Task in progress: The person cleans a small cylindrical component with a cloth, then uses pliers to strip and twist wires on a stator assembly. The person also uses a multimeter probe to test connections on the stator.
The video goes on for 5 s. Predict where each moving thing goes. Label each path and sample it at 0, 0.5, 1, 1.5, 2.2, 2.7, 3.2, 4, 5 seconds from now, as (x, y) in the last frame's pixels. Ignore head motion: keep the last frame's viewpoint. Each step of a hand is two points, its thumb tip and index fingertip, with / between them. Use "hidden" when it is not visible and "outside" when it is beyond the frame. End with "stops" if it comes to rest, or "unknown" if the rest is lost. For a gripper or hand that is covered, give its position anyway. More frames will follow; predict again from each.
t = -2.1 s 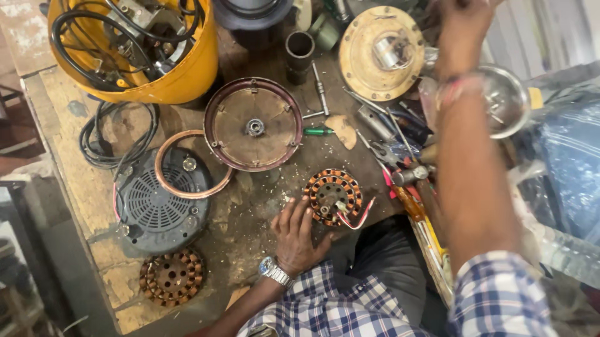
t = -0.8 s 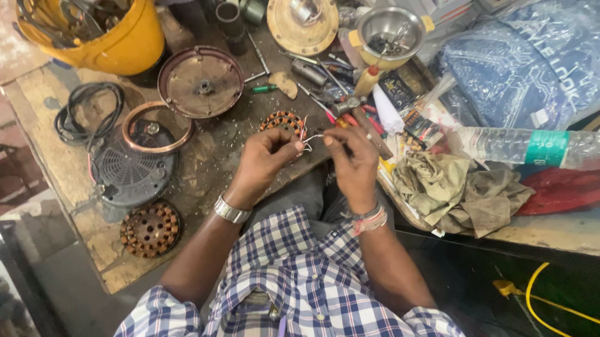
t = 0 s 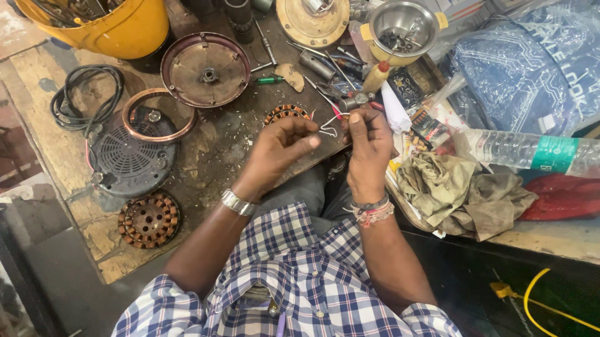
short white string: (328, 125) (332, 124) (324, 116) (325, 136) hidden hidden hidden (315, 127) (308, 130)
left hand: (315, 142)/(314, 134) (320, 136)/(320, 127) (291, 109)/(287, 111) (315, 143)/(317, 131) (371, 315)/(396, 307) (368, 328)/(393, 316) (369, 327)/(392, 315) (311, 132)/(313, 126) (292, 136)/(291, 125)
right hand: (355, 116)/(353, 116) (358, 113)/(355, 114) (362, 124)/(358, 124) (340, 140)/(341, 138) (335, 181)/(335, 173) (323, 188)/(321, 181) (320, 189)/(319, 182) (328, 140)/(340, 111) (325, 141)/(326, 139)

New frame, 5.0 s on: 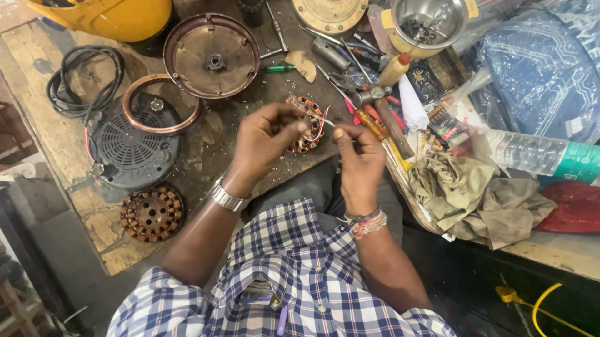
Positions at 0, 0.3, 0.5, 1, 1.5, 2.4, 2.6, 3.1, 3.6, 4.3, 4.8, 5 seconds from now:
short white string: (320, 118) (293, 119) (265, 107) (300, 122) (261, 111) (271, 124) (271, 122) (271, 121) (273, 114) (282, 104) (287, 89) (287, 88)
left hand: (303, 125)/(302, 112) (285, 117)/(283, 113) (267, 112)/(263, 108) (292, 125)/(291, 115) (260, 110)/(258, 107) (264, 137)/(269, 130) (266, 140)/(272, 129) (265, 137)/(270, 129) (266, 129)/(271, 121) (276, 121)/(278, 112) (280, 96)/(280, 88) (281, 99)/(285, 90)
right hand: (337, 131)/(338, 128) (326, 136)/(337, 123) (313, 140)/(341, 111) (306, 130)/(304, 128) (315, 133)/(313, 133) (317, 145)/(326, 131) (316, 145)/(326, 130) (316, 145)/(327, 129) (319, 142)/(328, 127) (320, 138)/(328, 125) stops

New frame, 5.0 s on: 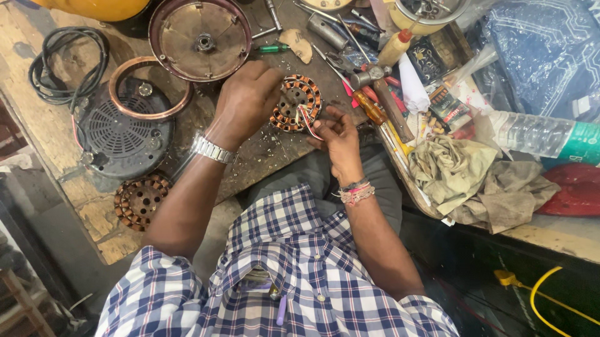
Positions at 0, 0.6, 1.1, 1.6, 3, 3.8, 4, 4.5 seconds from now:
left hand: (276, 87)/(280, 77) (276, 82)/(276, 74) (281, 73)/(284, 64) (281, 78)/(281, 71) (281, 81)/(282, 73) (288, 75)/(287, 70) stops

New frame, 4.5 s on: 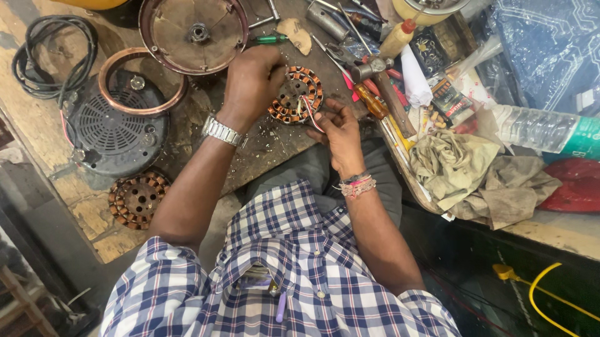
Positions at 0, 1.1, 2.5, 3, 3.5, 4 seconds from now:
short white string: (287, 68) (284, 67) (270, 55) (299, 76) (305, 81) (300, 95)
left hand: (283, 69)/(281, 64) (282, 64)/(280, 58) (261, 46)/(256, 42) (285, 67)/(280, 61) (295, 79)/(293, 70) (296, 94)/(299, 82)
right hand: (318, 116)/(326, 101) (317, 117)/(326, 102) (322, 114)/(332, 99) (319, 97)/(326, 81) (325, 94)/(327, 89) (309, 108)/(304, 111)

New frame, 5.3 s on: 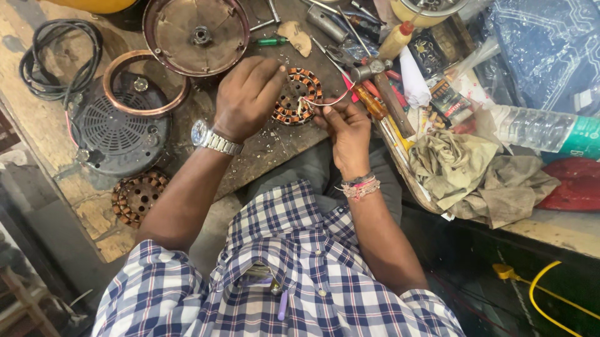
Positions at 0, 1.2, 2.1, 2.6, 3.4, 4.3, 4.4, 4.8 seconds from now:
short white string: (286, 67) hidden (303, 87) (278, 61) (286, 61) hidden hidden hidden
left hand: (277, 83)/(282, 67) (282, 74)/(284, 68) (301, 75)/(302, 66) (270, 54)/(268, 44) (278, 71)/(284, 60) (280, 73)/(286, 65) (280, 73)/(286, 63) (281, 67)/(282, 63)
right hand: (328, 108)/(327, 102) (327, 108)/(325, 102) (305, 105)/(304, 98) (340, 103)/(354, 82) (344, 113)/(356, 96) (339, 115)/(350, 95) stops

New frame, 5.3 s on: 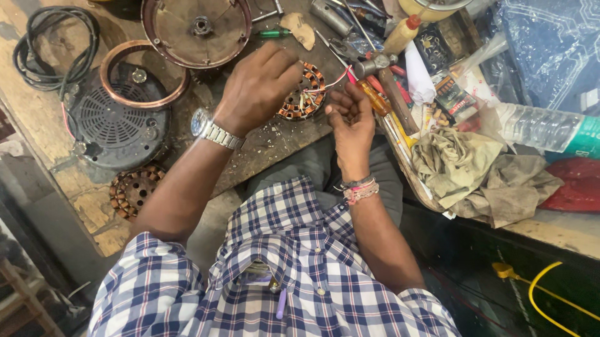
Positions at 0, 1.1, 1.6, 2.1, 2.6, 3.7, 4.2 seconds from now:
short white string: hidden (290, 67) (286, 63) (288, 67) (289, 69) (305, 72) (299, 73)
left hand: (291, 80)/(295, 69) (286, 60)/(286, 56) (283, 59)/(281, 56) (284, 63)/(280, 59) (285, 65)/(279, 62) (304, 64)/(301, 62) (298, 58)/(292, 55)
right hand: (330, 108)/(347, 85) (324, 88)/(328, 80) (324, 88)/(327, 81) (327, 90)/(329, 83) (331, 90)/(333, 84) (304, 83)/(307, 74) (314, 89)/(311, 79)

